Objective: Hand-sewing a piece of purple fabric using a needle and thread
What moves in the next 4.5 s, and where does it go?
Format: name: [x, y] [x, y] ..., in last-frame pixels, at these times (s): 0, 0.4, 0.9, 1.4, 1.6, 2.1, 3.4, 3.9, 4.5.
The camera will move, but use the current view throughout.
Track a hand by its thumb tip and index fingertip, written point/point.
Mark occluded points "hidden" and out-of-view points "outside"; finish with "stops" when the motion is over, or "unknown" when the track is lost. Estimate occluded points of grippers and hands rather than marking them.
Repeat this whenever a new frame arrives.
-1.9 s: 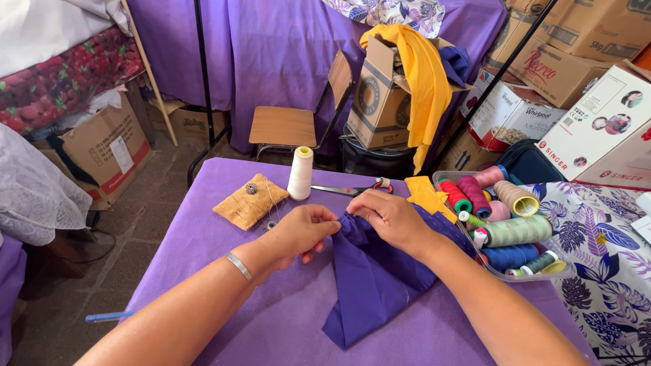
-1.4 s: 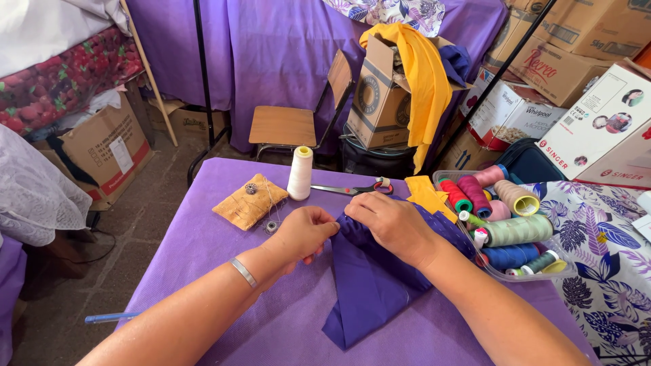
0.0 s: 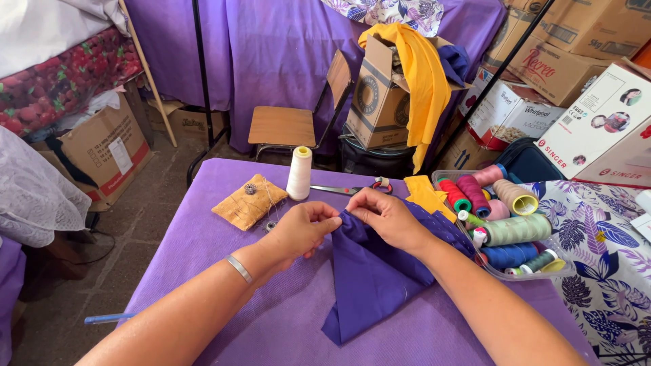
purple fabric piece: [378, 272] [379, 273] [379, 273] [378, 272] [378, 276] [400, 248] [388, 251] [376, 277] [381, 265]
sewing needle with white thread: hidden hidden hidden hidden hidden hidden [317, 275] [342, 210] [366, 207]
left hand: [336, 222]/[339, 222] [339, 223]/[342, 226] [336, 226]/[339, 229] [333, 227]/[335, 229] [331, 225]/[333, 230] [330, 219]/[333, 229] [336, 214]/[326, 226] [344, 211]/[344, 218] [346, 217]/[345, 233]
right hand: [350, 209]/[347, 206] [349, 214]/[347, 210] [344, 216]/[345, 213] [345, 215]/[343, 208] [335, 224]/[334, 222] [325, 246]/[317, 239] [295, 315]/[294, 314] [343, 210]/[340, 192] [365, 193]/[367, 192]

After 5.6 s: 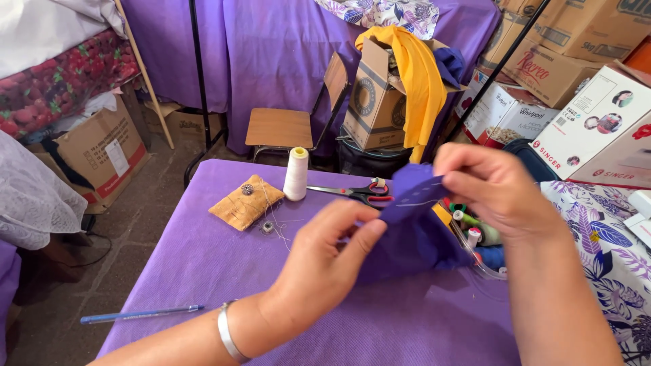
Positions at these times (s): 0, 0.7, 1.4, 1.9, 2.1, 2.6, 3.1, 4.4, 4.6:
purple fabric piece: [409, 232] [378, 277] [376, 282] stops
sewing needle with white thread: [427, 193] [358, 218] [333, 230] stops
left hand: [380, 226]/[380, 228] [338, 245]/[336, 251] [336, 242]/[337, 244] [331, 241]/[332, 243] [331, 242]/[333, 245] [330, 240]/[331, 244] [329, 239]/[330, 244] [328, 241]/[328, 241] [327, 239]/[329, 237]
right hand: [445, 179]/[444, 187] [359, 211]/[362, 209] [338, 219]/[327, 213] [339, 224]/[337, 224] stops

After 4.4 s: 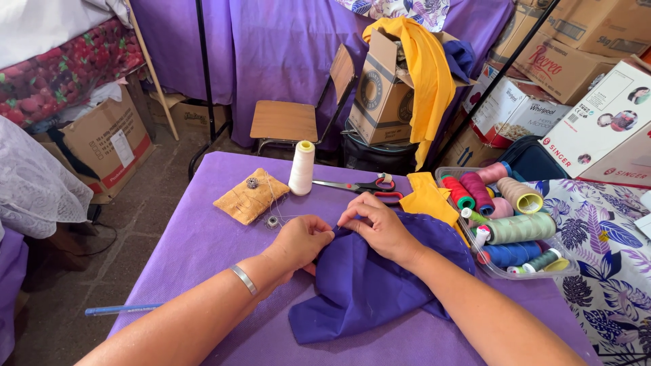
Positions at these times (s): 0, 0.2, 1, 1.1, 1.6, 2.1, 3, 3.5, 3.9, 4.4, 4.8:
right hand: [341, 220]/[340, 221] [341, 221]/[341, 220] [345, 216]/[342, 217] [345, 216]/[340, 219] [345, 221]/[340, 221] [342, 218]/[341, 219] [345, 214]/[344, 216] [348, 212]/[346, 216] [357, 213]/[351, 218] [348, 218]/[342, 221] [347, 213]/[346, 216]

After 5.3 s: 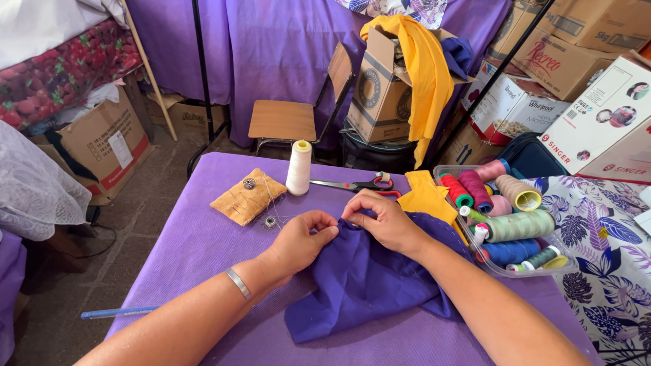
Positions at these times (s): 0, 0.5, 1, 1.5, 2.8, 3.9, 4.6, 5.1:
purple fabric piece: [372, 279] [372, 278] [372, 278] [371, 279] [371, 276] [371, 276] [379, 281] [394, 256]
left hand: [335, 231]/[338, 229] [336, 229]/[338, 229] [336, 232]/[338, 235] [335, 237]/[333, 238] [336, 229]/[338, 226] [338, 229]/[338, 229] [330, 217]/[338, 228] [335, 215]/[327, 232]
right hand: [344, 215]/[345, 217] [346, 217]/[346, 219] [343, 220]/[343, 221] [352, 212]/[349, 218] [347, 213]/[348, 214] [345, 218]/[346, 217] [326, 243]/[321, 238] [318, 269]/[311, 270]

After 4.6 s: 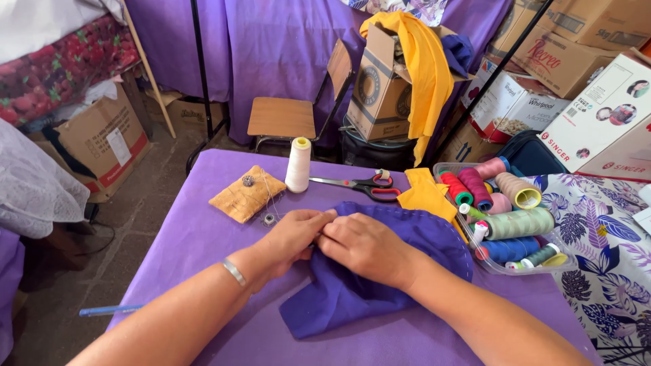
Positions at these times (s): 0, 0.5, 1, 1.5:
purple fabric piece: [378, 279] [393, 254] [390, 258] [387, 260]
sewing needle with white thread: hidden [313, 251] [314, 253] [313, 267]
left hand: [329, 215]/[337, 226] [334, 213]/[327, 230] [328, 206]/[325, 222] [329, 206]/[322, 222]
right hand: [326, 241]/[320, 236] [317, 267]/[311, 268] [309, 277]/[304, 277] [300, 301]/[294, 307]

